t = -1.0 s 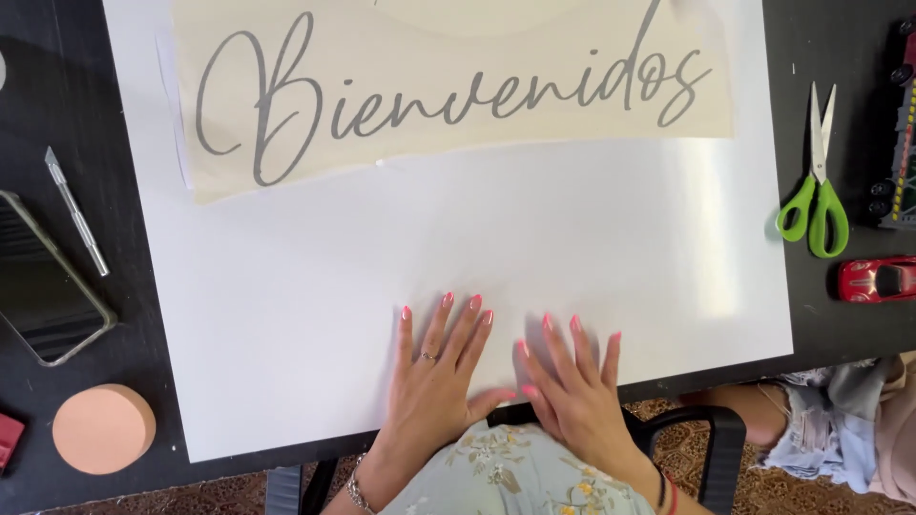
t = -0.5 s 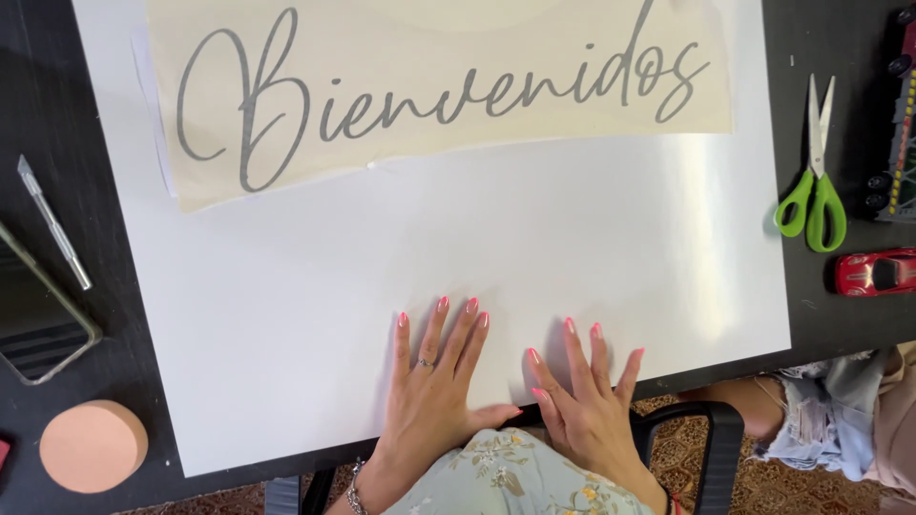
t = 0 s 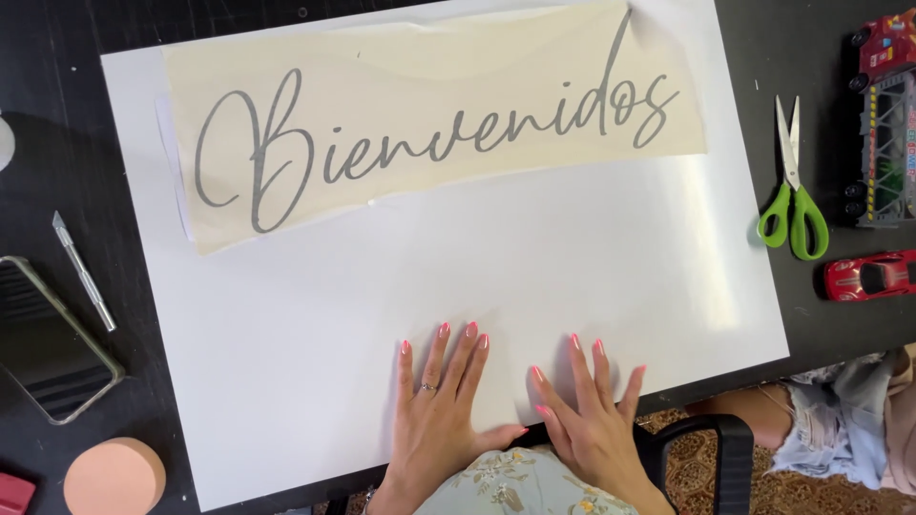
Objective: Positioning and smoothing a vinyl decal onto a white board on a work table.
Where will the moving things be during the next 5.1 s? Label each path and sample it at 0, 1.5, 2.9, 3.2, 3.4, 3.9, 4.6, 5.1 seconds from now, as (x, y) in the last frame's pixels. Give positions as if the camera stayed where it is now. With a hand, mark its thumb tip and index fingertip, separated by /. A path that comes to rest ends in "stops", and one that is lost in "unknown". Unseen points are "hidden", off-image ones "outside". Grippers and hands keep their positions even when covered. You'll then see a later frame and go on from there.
left hand: (532, 425)/(484, 336) (476, 348)/(475, 326) (472, 358)/(471, 328) (436, 386)/(423, 330) (271, 239)/(231, 211) (253, 198)/(185, 153) (343, 99)/(297, 42) (266, 90)/(206, 55)
right hand: (545, 405)/(532, 367) (795, 331)/(907, 348) unknown

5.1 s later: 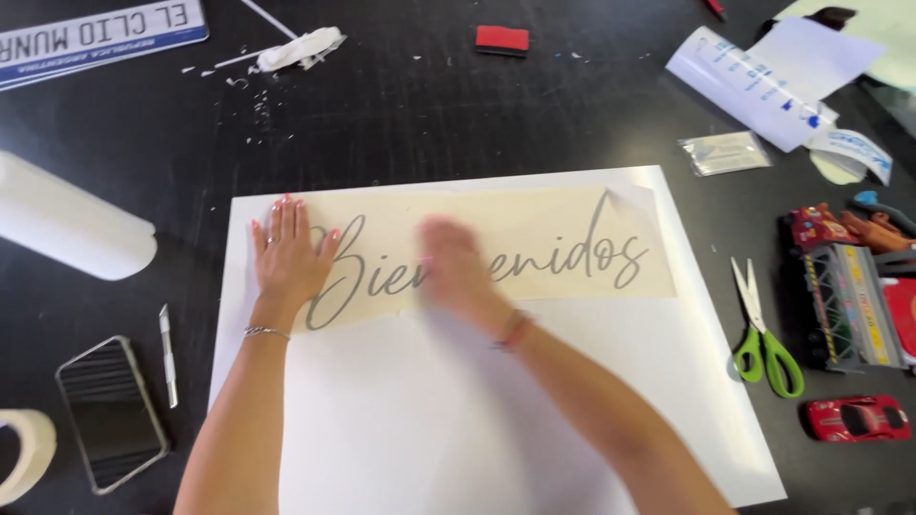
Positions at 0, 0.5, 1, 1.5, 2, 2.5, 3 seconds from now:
left hand: (340, 231)/(303, 206) (333, 231)/(298, 207) (333, 237)/(295, 210) (331, 239)/(307, 207) (332, 238)/(309, 208) (332, 233)/(311, 202) (471, 343)/(455, 298)
right hand: (430, 263)/(426, 229) (593, 215)/(590, 188) (602, 206)/(611, 179) (608, 209)/(627, 177) (611, 208)/(630, 176) (607, 212)/(619, 187) (491, 314)/(501, 275)

